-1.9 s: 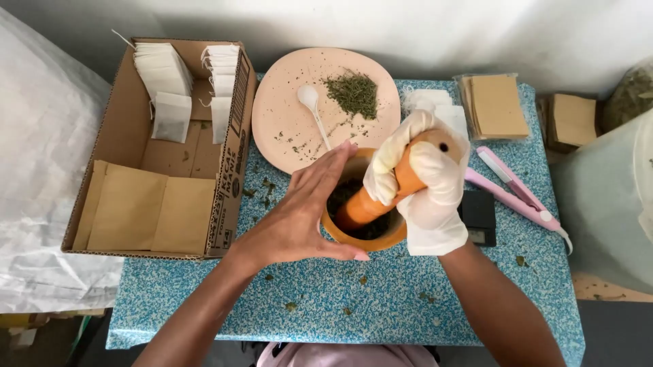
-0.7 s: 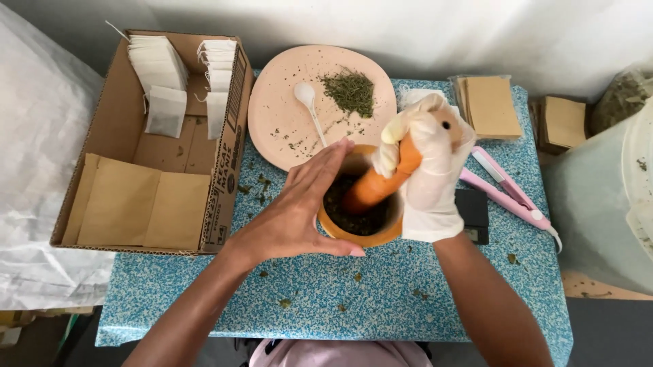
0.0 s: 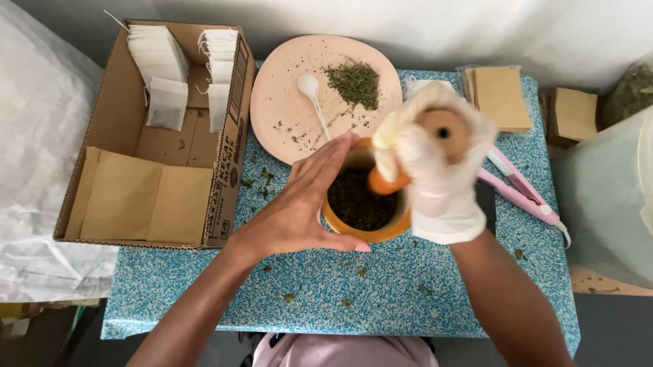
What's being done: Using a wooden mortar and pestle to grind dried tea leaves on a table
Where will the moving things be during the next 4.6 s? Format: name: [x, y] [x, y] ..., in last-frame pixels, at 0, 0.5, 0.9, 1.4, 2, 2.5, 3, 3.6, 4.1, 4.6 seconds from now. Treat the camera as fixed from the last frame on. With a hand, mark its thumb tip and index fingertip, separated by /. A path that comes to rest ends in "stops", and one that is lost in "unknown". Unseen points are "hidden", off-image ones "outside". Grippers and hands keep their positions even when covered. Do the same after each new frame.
orange wooden pestle: [410, 157] [383, 169] [398, 177] [409, 178] [429, 171] [420, 180] [408, 190] [377, 156] [400, 172] [395, 179]
right hand: [395, 128]/[390, 129] [388, 123]/[367, 140] [418, 132]/[396, 149] [458, 122]/[428, 141] [478, 121]/[430, 137] [398, 159]/[398, 162] [375, 182]/[380, 174] [401, 91]/[381, 119] [370, 153]/[373, 172] [392, 142]/[377, 170]

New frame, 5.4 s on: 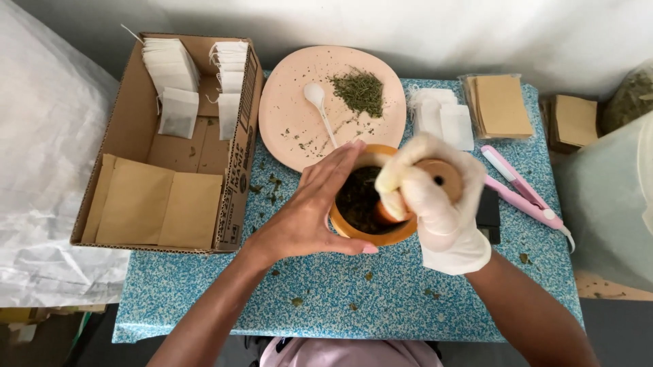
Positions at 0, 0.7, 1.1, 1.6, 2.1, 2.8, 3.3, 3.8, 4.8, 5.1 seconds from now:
orange wooden pestle: [412, 196] [424, 192] [408, 163] [415, 160] [435, 165] [419, 164] [411, 176] [404, 180] [413, 190] [402, 178]
left hand: [372, 254]/[358, 146] [371, 254]/[358, 146] [371, 251]/[356, 143] [370, 254]/[353, 143] [370, 252]/[355, 144] [371, 251]/[356, 144] [371, 254]/[358, 147] [372, 254]/[356, 146] [392, 248]/[351, 150] [401, 247]/[348, 155]
right hand: [398, 169]/[388, 185] [429, 158]/[425, 172] [451, 105]/[422, 124] [444, 107]/[414, 127] [478, 101]/[449, 128] [428, 129]/[411, 143] [402, 152]/[389, 144] [394, 131]/[388, 155] [447, 149]/[430, 157] [437, 130]/[408, 143]

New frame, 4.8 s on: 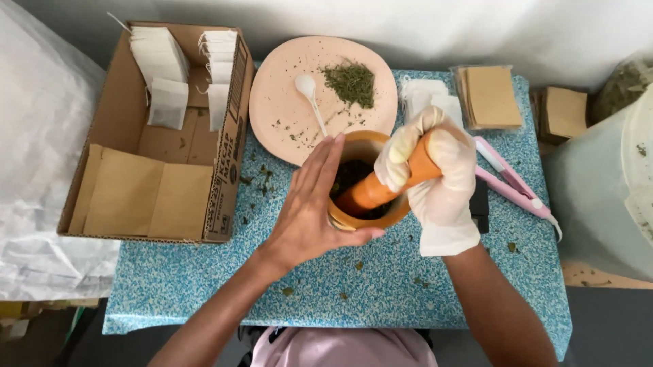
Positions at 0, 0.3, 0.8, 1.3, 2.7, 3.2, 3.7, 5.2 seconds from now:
orange wooden pestle: [398, 176] [388, 165] [418, 158] [397, 169] [395, 169] [381, 162] [374, 159] [383, 149]
left hand: [381, 237]/[339, 140] [390, 236]/[337, 144] [365, 244]/[342, 133] [365, 245]/[349, 131] [368, 247]/[342, 135] [357, 248]/[347, 127] [367, 251]/[338, 140] [354, 245]/[338, 130]
right hand: [431, 135]/[415, 144] [421, 116]/[394, 131] [478, 98]/[442, 121] [434, 121]/[422, 134] [428, 132]/[408, 135] [403, 119]/[382, 138] [384, 115]/[368, 130] [373, 118]/[371, 124]

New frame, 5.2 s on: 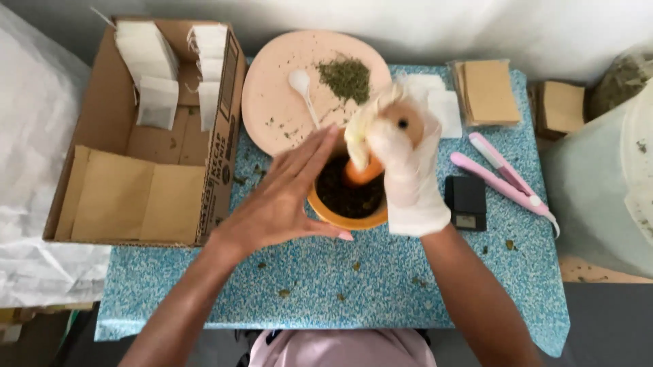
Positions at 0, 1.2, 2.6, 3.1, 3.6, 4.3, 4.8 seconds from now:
orange wooden pestle: [380, 149] [376, 144] [390, 163] [388, 150] [368, 145] [397, 155] [367, 139]
left hand: [351, 246]/[334, 128] [358, 248]/[326, 136] [345, 251]/[342, 130] [362, 248]/[336, 141] [364, 245]/[338, 140] [361, 245]/[339, 142] [361, 247]/[335, 137]
right hand: [370, 117]/[368, 123] [392, 103]/[387, 109] [389, 137]/[383, 125] [391, 108]/[389, 108] [367, 108]/[371, 116] [408, 121]/[405, 118] [395, 70]/[368, 99]

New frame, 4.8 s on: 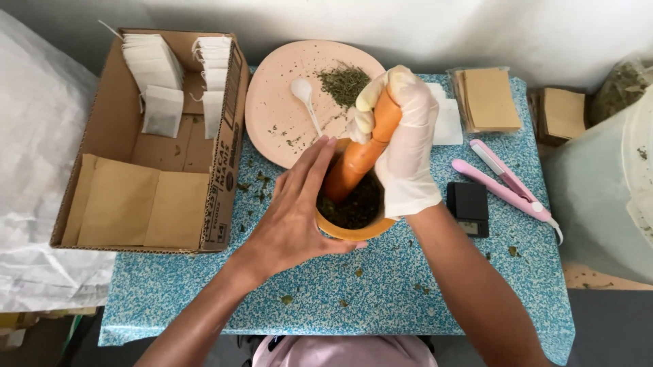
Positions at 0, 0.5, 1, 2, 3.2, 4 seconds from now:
orange wooden pestle: [366, 146] [394, 149] [364, 151] [375, 165] [388, 161] [383, 147]
right hand: [393, 77]/[367, 106] [413, 70]/[386, 113] [378, 77]/[361, 116] [363, 115]/[354, 144] [386, 111]/[384, 136] [398, 103]/[390, 105]

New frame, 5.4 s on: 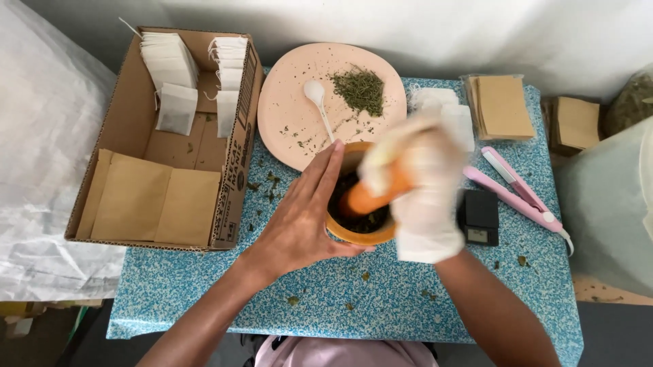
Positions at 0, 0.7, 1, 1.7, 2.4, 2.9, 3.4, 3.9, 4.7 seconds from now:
orange wooden pestle: [392, 178] [414, 159] [411, 164] [411, 167] [390, 174] [379, 163] [397, 170] [400, 184] [385, 165]
right hand: [406, 131]/[377, 164] [479, 87]/[442, 112] [449, 112]/[409, 132] [430, 128]/[411, 133] [384, 174]/[383, 153] [379, 146]/[376, 136] [413, 144]/[396, 135] [426, 158]/[435, 132] [405, 135]/[370, 133]

